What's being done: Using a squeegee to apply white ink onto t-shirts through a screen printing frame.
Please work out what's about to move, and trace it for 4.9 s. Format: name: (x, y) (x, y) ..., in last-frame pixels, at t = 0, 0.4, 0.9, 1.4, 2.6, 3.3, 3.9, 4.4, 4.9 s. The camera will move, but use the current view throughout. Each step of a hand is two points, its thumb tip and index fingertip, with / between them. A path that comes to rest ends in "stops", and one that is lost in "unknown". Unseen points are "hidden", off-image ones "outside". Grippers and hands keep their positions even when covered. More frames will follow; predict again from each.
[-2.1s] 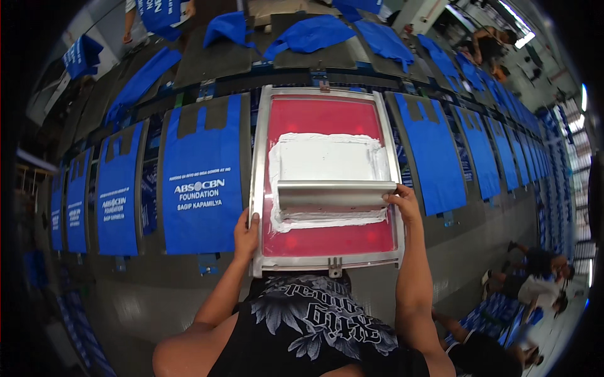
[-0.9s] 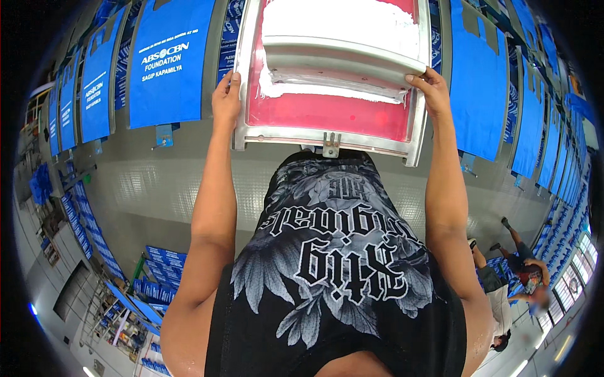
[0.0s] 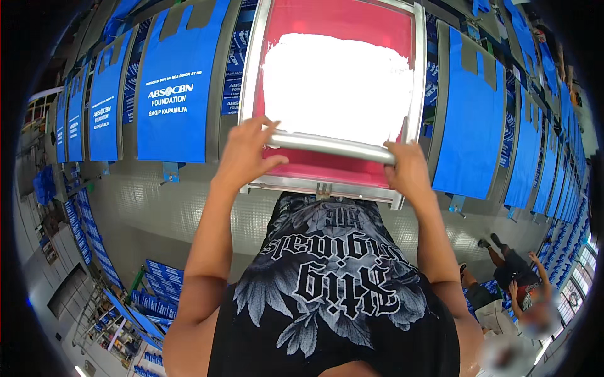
aluminum screen printing frame with red mesh: (334, 91) (334, 91) (334, 91) (334, 91) (334, 91) (325, 87) (334, 85) (333, 90) (372, 96)
metal-handled squeegee: (330, 148) (335, 63) (331, 118) (333, 142) (336, 84) (322, 32) (328, 164) (334, 122) (372, 125)
left hand: (275, 151)/(273, 126) (284, 76)/(285, 58) (278, 122)/(283, 105) (275, 139)/(285, 124) (287, 90)/(285, 74) (319, 203)/(315, 211) (329, 198)/(325, 211) (304, 168)/(294, 176) (270, 138)/(265, 126)
right hand: (394, 165)/(390, 147) (394, 85)/(388, 72) (394, 129)/(385, 114) (393, 150)/(382, 135) (396, 106)/(387, 90) (383, 46)/(372, 29) (364, 175)/(353, 159) (396, 141)/(398, 129) (434, 143)/(433, 133)

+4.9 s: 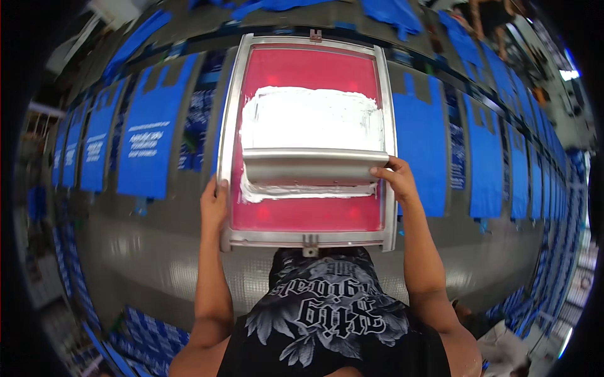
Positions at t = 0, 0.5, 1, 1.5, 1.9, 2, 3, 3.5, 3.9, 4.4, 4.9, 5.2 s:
aluminum screen printing frame with red mesh: (311, 139) (396, 152) (390, 156) (393, 148) (393, 148) (393, 148) (393, 148) (393, 148) (393, 148) (393, 148) (376, 148) (387, 142)
metal-handled squeegee: (314, 165) (399, 172) (391, 166) (394, 190) (397, 135) (392, 132) (393, 173) (396, 197) (396, 193) (396, 110) (380, 104) (387, 127)
left hand: (225, 180)/(224, 171) (326, 180)/(317, 175) (321, 170)/(308, 167) (347, 185)/(333, 168) (359, 139)/(361, 127) (357, 141)/(361, 128) (355, 171)/(360, 162) (355, 192)/(362, 182) (354, 194)/(356, 181) (367, 110)/(361, 95) (386, 242)/(379, 251) (399, 240)/(395, 251)
right hand: (375, 171)/(375, 163) (441, 179)/(440, 172) (435, 173)/(434, 166) (440, 194)/(438, 184) (435, 148)/(429, 138) (428, 148)/(422, 138) (431, 177)/(422, 168) (432, 196)/(423, 186) (437, 195)/(427, 185) (433, 120)/(421, 109) (416, 113)/(404, 99) (426, 142)/(413, 129)

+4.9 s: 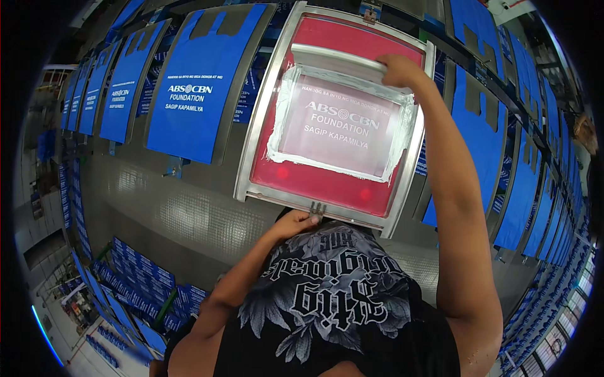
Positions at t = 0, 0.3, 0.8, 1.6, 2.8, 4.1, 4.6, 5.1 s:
aluminum screen printing frame with red mesh: (340, 114) (346, 109) (339, 116) (393, 138) (385, 139) (399, 133) stops
metal-handled squeegee: (342, 63) (337, 89) (330, 159) (401, 167) (387, 153) (402, 120) (399, 131) (394, 165)
left hand: (317, 221)/(311, 229) (324, 224)/(319, 235) (322, 214)/(314, 225) (292, 158)/(289, 147) (302, 154)/(287, 143) (353, 117)/(357, 102) (351, 128)/(354, 115) (349, 153)/(355, 143)
right hand: (387, 78)/(376, 62) (386, 114)/(374, 96) (388, 184)/(387, 166) (443, 186)/(443, 175) (438, 175)/(438, 166) (446, 145)/(439, 128) (443, 155)/(436, 140) (440, 176)/(432, 161)

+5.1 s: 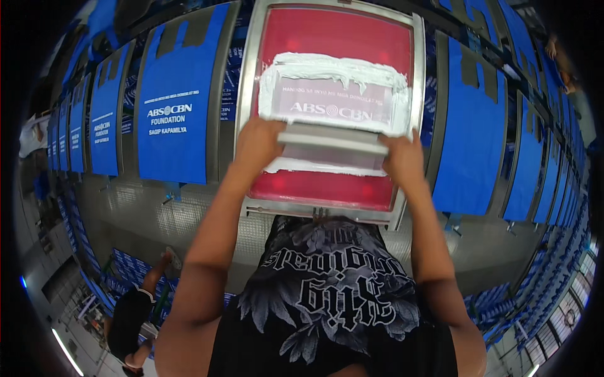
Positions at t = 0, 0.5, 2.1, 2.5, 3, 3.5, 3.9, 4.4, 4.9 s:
aluminum screen printing frame with red mesh: (332, 111) (332, 111) (318, 124) (348, 113) (372, 117) (368, 120) (371, 113) stops
metal-handled squeegee: (332, 144) (330, 45) (319, 141) (353, 144) (372, 139) (369, 133) (363, 164) (366, 122) (376, 89)
left hand: (280, 138)/(285, 128) (278, 73)/(262, 57) (241, 150)/(235, 149) (263, 142)/(259, 134) (293, 138)/(289, 134) (292, 129)/(289, 124) (325, 158)/(325, 139) (325, 130)/(333, 114) (341, 92)/(339, 82)
right hand: (394, 153)/(383, 137) (402, 68)/(390, 50) (389, 153)/(390, 145) (408, 165)/(410, 154) (421, 154)/(424, 141) (418, 152)/(421, 139) (411, 180)/(407, 165) (410, 141)/(403, 130) (420, 113)/(413, 99)

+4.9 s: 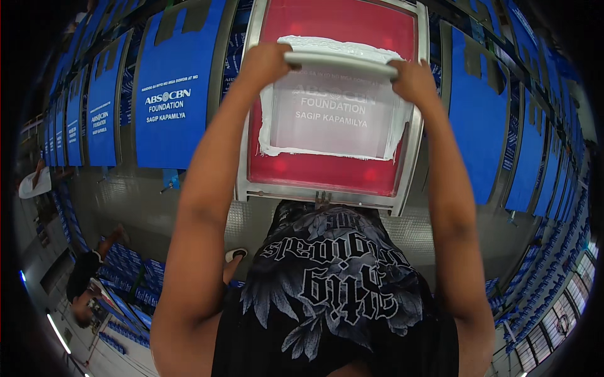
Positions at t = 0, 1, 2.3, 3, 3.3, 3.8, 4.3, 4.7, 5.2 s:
aluminum screen printing frame with red mesh: (335, 96) (335, 96) (335, 94) (326, 107) (336, 96) (380, 104) (385, 104) (386, 105) (388, 99)
metal-handled squeegee: (340, 64) (338, 102) (328, 161) (328, 118) (337, 120) (386, 128) (384, 113) (388, 117) (385, 155)
left hand: (295, 73)/(292, 62) (286, 107)/(288, 91) (329, 208)/(326, 220) (230, 133)/(221, 132) (241, 136)/(242, 129) (306, 127)/(302, 119) (309, 116)/(303, 112) (312, 117)/(305, 112) (344, 147)/(347, 129)
right hand: (401, 91)/(392, 74) (397, 123)/(387, 104) (371, 172)/(357, 154) (392, 133)/(392, 124) (407, 133)/(406, 124) (435, 147)/(435, 136) (435, 131)/(435, 123) (437, 135)/(437, 125) (430, 167)/(424, 153)

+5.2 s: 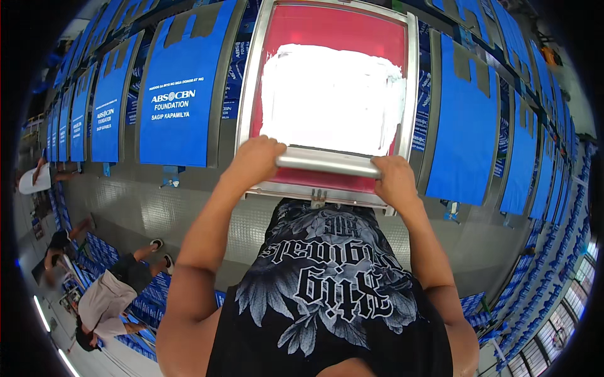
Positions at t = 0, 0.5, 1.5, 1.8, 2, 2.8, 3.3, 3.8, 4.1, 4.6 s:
aluminum screen printing frame with red mesh: (330, 98) (330, 98) (330, 98) (330, 98) (330, 98) (330, 98) (326, 99) (333, 94) (321, 97) (345, 104)
metal-handled squeegee: (327, 162) (328, 140) (337, 64) (326, 156) (336, 65) (327, 49) (322, 43) (328, 164) (322, 144) (347, 125)
left hand: (278, 157)/(279, 136) (271, 149)/(276, 130) (295, 73)/(285, 64) (272, 150)/(277, 134) (292, 75)/(287, 63) (285, 56)/(270, 36) (323, 210)/(320, 221) (327, 203)/(323, 219) (317, 201)/(309, 216) (242, 141)/(244, 141)
right hand: (388, 172)/(379, 156) (388, 153)/(379, 137) (394, 87)/(384, 74) (386, 161)/(376, 146) (394, 89)/(384, 75) (395, 63)/(383, 49) (374, 51)/(361, 37) (364, 177)/(354, 161) (385, 158)/(385, 143) (405, 142)/(404, 135)

